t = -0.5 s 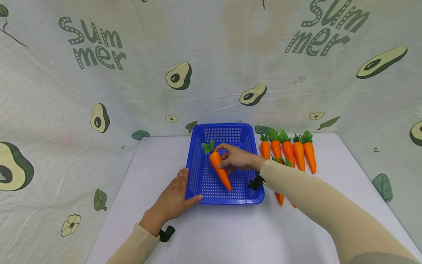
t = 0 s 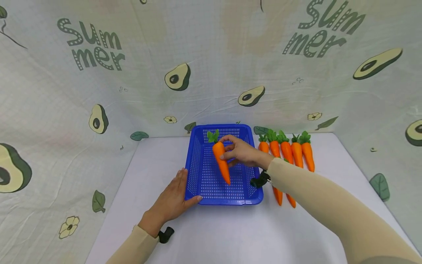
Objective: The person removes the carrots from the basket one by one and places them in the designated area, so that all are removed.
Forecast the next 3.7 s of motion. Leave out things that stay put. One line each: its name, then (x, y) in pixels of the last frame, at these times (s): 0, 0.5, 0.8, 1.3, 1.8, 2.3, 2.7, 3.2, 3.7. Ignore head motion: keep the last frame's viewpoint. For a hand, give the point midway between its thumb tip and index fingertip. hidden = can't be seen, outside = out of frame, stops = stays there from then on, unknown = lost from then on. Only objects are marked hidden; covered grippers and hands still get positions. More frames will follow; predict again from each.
orange toy carrot with green leaves: (222, 160) (232, 152) (242, 151) (258, 151) (276, 159) (299, 165) (308, 179) (304, 184) (303, 185)
right hand: (220, 151) (233, 142) (244, 140) (261, 141) (278, 148) (301, 156) (310, 170) (306, 176) (305, 177)

